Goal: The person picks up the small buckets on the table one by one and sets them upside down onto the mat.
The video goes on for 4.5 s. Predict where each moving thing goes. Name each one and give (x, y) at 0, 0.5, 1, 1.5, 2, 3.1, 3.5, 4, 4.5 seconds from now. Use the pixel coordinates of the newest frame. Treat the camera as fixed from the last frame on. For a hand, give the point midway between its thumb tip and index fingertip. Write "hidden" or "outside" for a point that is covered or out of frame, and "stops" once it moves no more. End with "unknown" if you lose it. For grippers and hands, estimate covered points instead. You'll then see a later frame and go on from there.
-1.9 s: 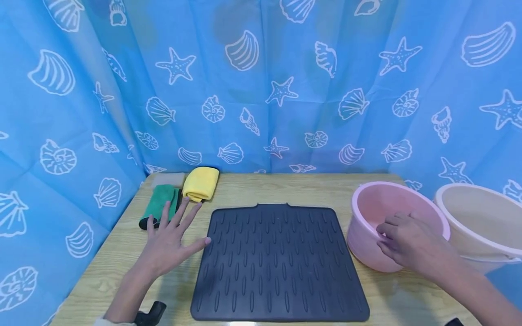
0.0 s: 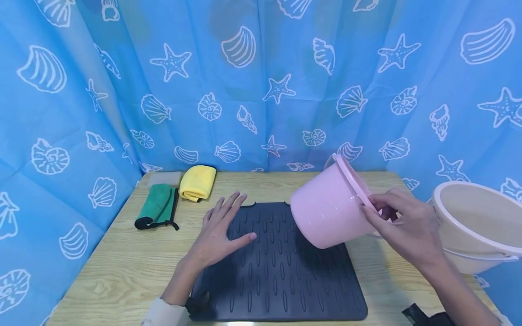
pink plastic bucket: (333, 205) (320, 204) (308, 206) (293, 205) (287, 205) (213, 208) (189, 210) (163, 214) (149, 215)
right hand: (366, 204) (354, 203) (341, 201) (328, 198) (323, 197) (328, 237) (330, 257) (333, 273) (333, 282)

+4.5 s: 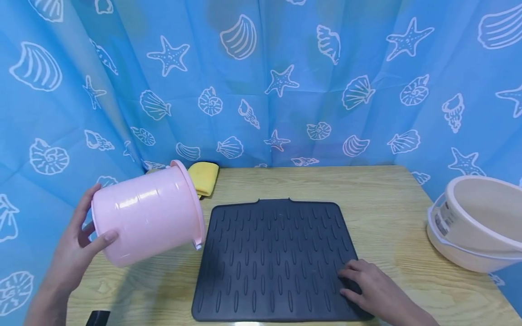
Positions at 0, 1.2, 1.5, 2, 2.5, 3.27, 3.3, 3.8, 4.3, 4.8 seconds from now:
pink plastic bucket: (148, 216) (183, 211) (194, 211) (209, 213) (220, 213) (233, 214) (234, 214) (239, 214) (242, 215) (244, 216)
left hand: (121, 205) (163, 190) (179, 188) (200, 187) (215, 184) (239, 183) (240, 183) (251, 184) (260, 184) (265, 184)

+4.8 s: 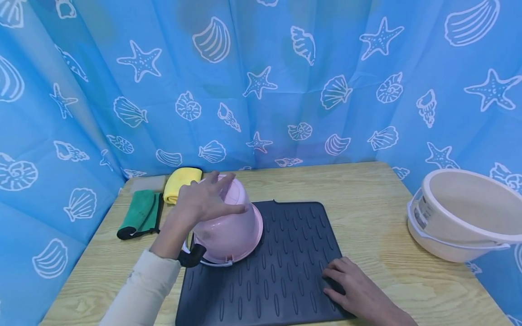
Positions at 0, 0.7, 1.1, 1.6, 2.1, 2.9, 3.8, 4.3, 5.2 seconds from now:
left hand: (245, 188) (247, 187) (236, 184) (251, 214) (267, 240) (273, 261) (273, 271) (273, 277) (274, 277)
right hand: (323, 279) (323, 279) (323, 278) (323, 279) (323, 277) (322, 278) (325, 276) (349, 248) (428, 209)

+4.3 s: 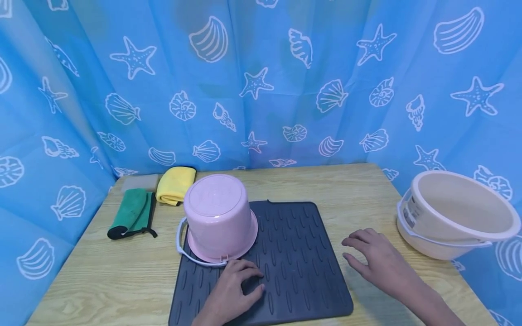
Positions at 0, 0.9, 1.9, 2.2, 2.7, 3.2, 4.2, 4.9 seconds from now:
beige plastic bucket: (455, 216) (455, 216) (444, 207) (426, 199) (401, 197) (383, 198) (344, 199) (326, 197)
right hand: (343, 247) (417, 209) (439, 215) (428, 211) (410, 208) (395, 209) (363, 208) (348, 204)

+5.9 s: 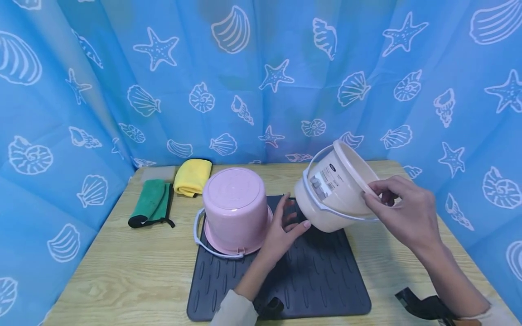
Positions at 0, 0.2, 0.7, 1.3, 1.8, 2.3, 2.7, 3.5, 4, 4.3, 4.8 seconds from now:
beige plastic bucket: (337, 187) (337, 187) (334, 186) (337, 185) (336, 183) (336, 179) (330, 175) (321, 169) (320, 173) (317, 174) (315, 175)
left hand: (301, 204) (301, 196) (301, 190) (305, 187) (304, 181) (301, 174) (296, 170) (289, 159) (293, 156) (292, 154) (297, 152)
right hand: (367, 191) (368, 190) (370, 190) (376, 190) (377, 190) (384, 204) (381, 224) (344, 259) (337, 268) (335, 271) (333, 275)

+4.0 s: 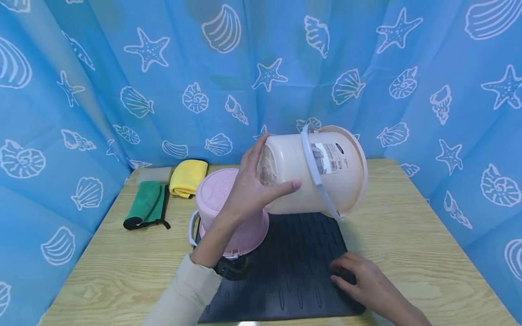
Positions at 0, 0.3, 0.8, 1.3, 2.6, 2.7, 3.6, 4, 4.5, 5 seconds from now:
beige plastic bucket: (312, 173) (309, 174) (306, 175) (306, 178) (313, 194) (312, 196) (310, 204) (308, 204) stops
left hand: (284, 156) (283, 154) (288, 152) (294, 150) (313, 164) (313, 166) (314, 172) (318, 173) (322, 175) (323, 176)

